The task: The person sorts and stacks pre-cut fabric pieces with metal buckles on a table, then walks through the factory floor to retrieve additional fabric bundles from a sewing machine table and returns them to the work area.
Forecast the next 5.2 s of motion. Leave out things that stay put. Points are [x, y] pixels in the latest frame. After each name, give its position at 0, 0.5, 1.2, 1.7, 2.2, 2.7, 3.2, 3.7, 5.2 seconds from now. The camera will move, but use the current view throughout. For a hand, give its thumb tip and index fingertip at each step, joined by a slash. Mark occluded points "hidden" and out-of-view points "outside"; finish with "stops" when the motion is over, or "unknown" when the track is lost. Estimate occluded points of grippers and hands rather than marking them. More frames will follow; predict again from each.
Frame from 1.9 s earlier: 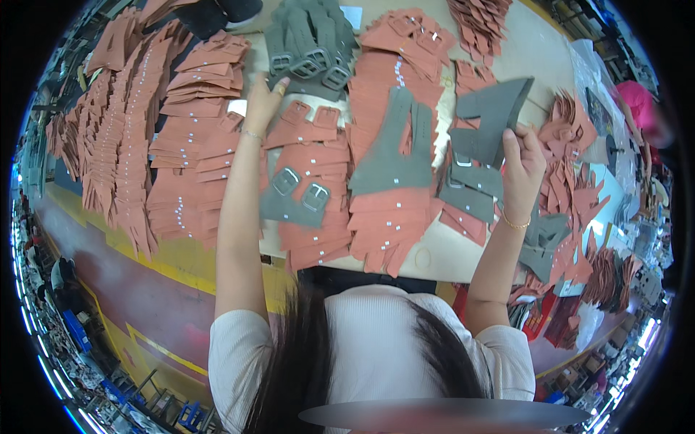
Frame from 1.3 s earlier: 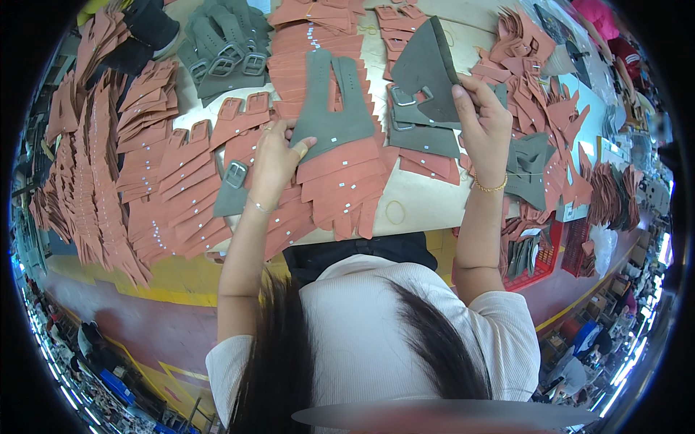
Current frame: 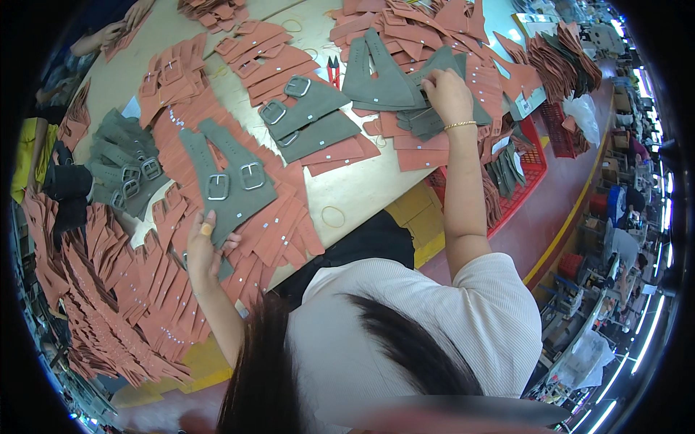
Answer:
green double-buckle fabric piece: [237, 197] [242, 195] [228, 218] [240, 208] [237, 215] [248, 211] [250, 212] [250, 214] hidden
green double-buckle fabric piece: [319, 135] [319, 135] [319, 135] [319, 135] [319, 135] [316, 130] [238, 195] [246, 210] [120, 190]
green two-strap fabric piece: [437, 74] [418, 61] [223, 181] [221, 183] [218, 186] [221, 188] [220, 189] [219, 188] [111, 157]
left hand: [211, 210]/[217, 209] [219, 211]/[217, 199] [206, 223]/[208, 211] [222, 229]/[227, 227] [219, 234]/[212, 226] [225, 225]/[221, 220] [210, 224]/[226, 212] [232, 220]/[228, 205] [128, 193]/[117, 191]
right hand: [422, 84]/[427, 82] [441, 45]/[447, 44] [256, 184]/[246, 177] [267, 184]/[252, 180] [347, 126]/[360, 113] [363, 112]/[360, 97] [273, 168]/[248, 142] [290, 202]/[277, 186] [126, 182]/[106, 180]

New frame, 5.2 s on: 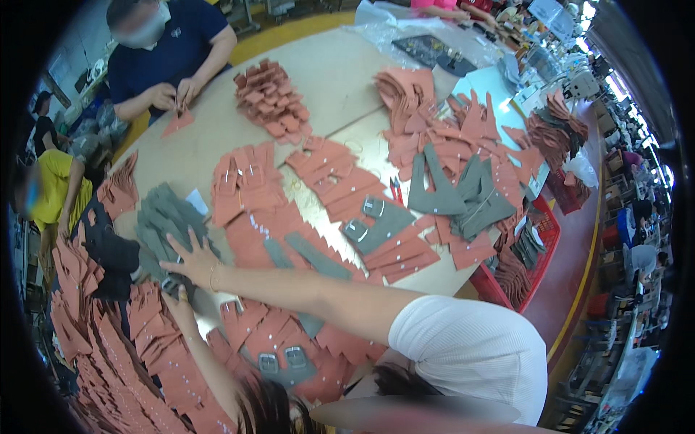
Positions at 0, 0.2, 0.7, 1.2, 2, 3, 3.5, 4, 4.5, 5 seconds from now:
green double-buckle fabric piece: [283, 370] [283, 370] [283, 370] [283, 370] [284, 368] [345, 383] [324, 286] [326, 286] [319, 290] [336, 291]
green double-buckle fabric piece: [377, 226] [377, 226] [377, 226] [377, 226] [377, 226] [377, 226] [367, 222] [361, 226] [310, 281] [323, 283]
green two-strap fabric piece: [309, 271] [309, 271] [309, 271] [309, 271] [309, 271] [304, 265] [302, 262] [296, 260] [294, 267] [302, 267]
green two-strap fabric piece: [434, 195] [434, 195] [434, 195] [434, 195] [430, 194] [305, 279] [302, 271] [306, 270] [306, 270] [327, 268]
left hand: [180, 284]/[167, 279] [180, 287]/[163, 284] [177, 280]/[148, 278] [246, 363]/[216, 357] [272, 370]/[253, 370] [268, 378]/[261, 352] [299, 296]/[283, 306] [299, 294]/[293, 298] [290, 286]/[294, 294] [329, 295]/[308, 279]
right hand: [185, 274]/[163, 266] [186, 286]/[162, 267] [433, 188]/[429, 177] [384, 216]/[382, 201] [434, 191]/[443, 167] [315, 258]/[310, 247] [384, 217]/[385, 198] [366, 217]/[362, 210] [324, 269]/[320, 262] [336, 275]/[330, 245]

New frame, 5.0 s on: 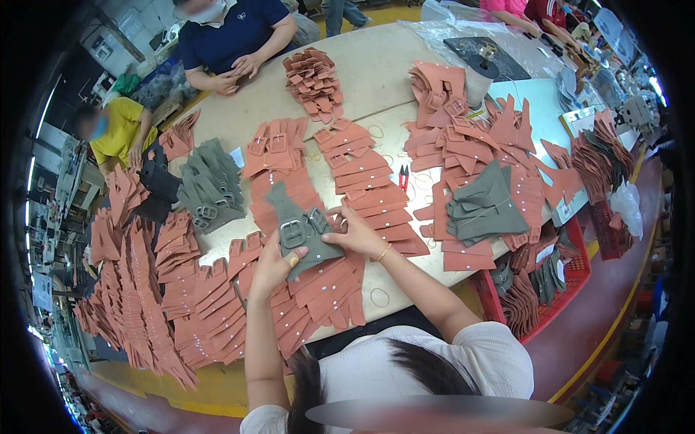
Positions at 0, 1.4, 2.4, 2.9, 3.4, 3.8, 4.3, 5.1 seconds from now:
green double-buckle fabric piece: [306, 239] [218, 223] [216, 226] [216, 226] [216, 226] [216, 226] hidden hidden
green two-strap fabric piece: [298, 222] [211, 205] hidden hidden hidden hidden hidden hidden
green two-strap fabric piece: [293, 217] [203, 205] hidden hidden hidden hidden hidden hidden
left hand: [306, 249]/[296, 232] [222, 229]/[198, 224] [326, 264]/[313, 242] [337, 270]/[321, 246] [341, 305]/[320, 282] [317, 366]/[289, 349] outside outside
right hand: [325, 238]/[330, 213] [233, 215]/[224, 198] [372, 302]/[366, 291] [356, 275]/[349, 271] [303, 286]/[287, 267] [309, 288]/[289, 273] outside outside

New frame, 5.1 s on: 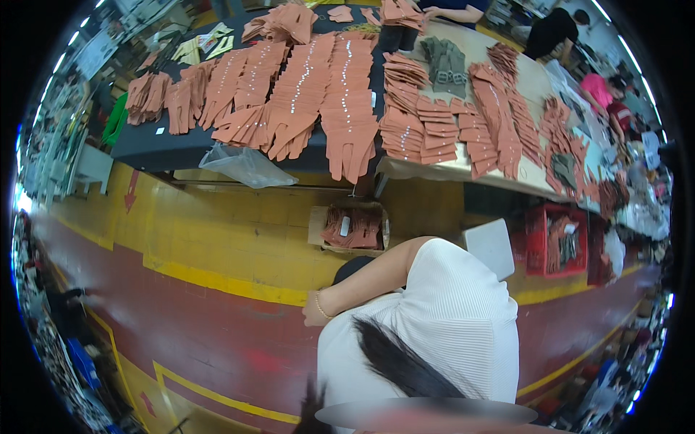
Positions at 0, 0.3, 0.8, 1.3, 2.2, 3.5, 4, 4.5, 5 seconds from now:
left hand: [302, 371]/[303, 371] [252, 360]/[253, 362] [164, 329]/[165, 328] [116, 265]/[117, 263] [103, 153]/[104, 154] [147, 48]/[148, 48] [161, 24]/[161, 24] [181, 2]/[181, 4] outside
right hand: [326, 327]/[313, 324] [252, 317]/[241, 311] [185, 267]/[186, 261] [175, 206]/[181, 206] [157, 163]/[161, 164] [178, 48]/[180, 50] [175, 23]/[178, 24] [192, 9]/[194, 10] outside

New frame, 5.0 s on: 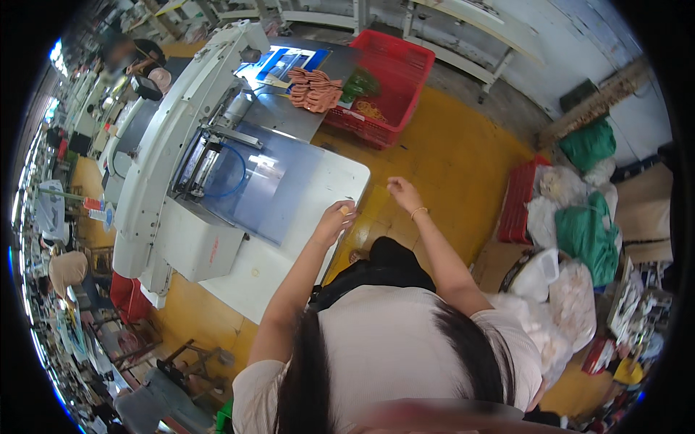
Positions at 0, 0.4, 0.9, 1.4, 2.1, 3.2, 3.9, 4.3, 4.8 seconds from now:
bundle of salmon buckled fabric pieces: [315, 90] [315, 90] [311, 89] [305, 104] [285, 126] [225, 255] outside outside outside
left hand: [349, 204]/[353, 204] [333, 157]/[348, 160] [304, 135]/[328, 132] [298, 134]/[316, 137] [287, 139]/[282, 150] [238, 281]/[239, 276] outside outside outside
right hand: [388, 185]/[389, 180] [352, 91]/[348, 79] [330, 99]/[317, 93] [306, 104]/[283, 93] [282, 132]/[278, 123] [208, 194]/[219, 213] [311, 431]/[317, 427] outside outside

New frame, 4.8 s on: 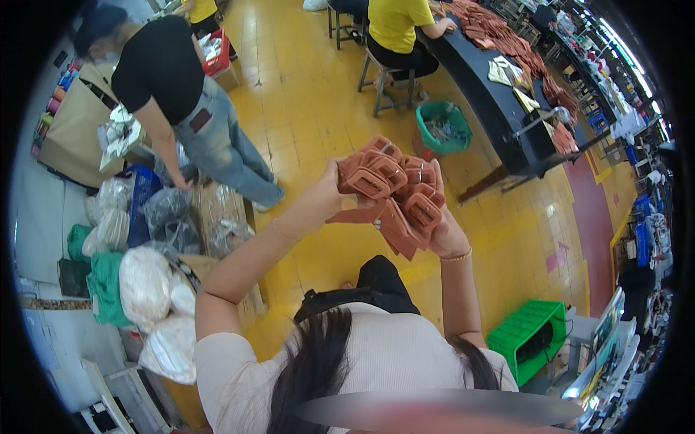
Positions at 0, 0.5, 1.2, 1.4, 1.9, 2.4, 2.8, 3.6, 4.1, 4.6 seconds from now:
bundle of salmon buckled fabric pieces: [391, 193] [352, 46] outside outside outside outside outside outside outside hidden
left hand: [373, 199]/[359, 163] [335, 40]/[333, 43] outside outside outside outside [317, 8]/[311, 13] [303, 17]/[300, 21] [327, 14]/[333, 17] [338, 48]/[346, 55]
right hand: [447, 222]/[427, 168] [384, 38]/[365, 45] outside outside outside outside outside outside [335, 30]/[337, 34] [318, 78]/[319, 84]

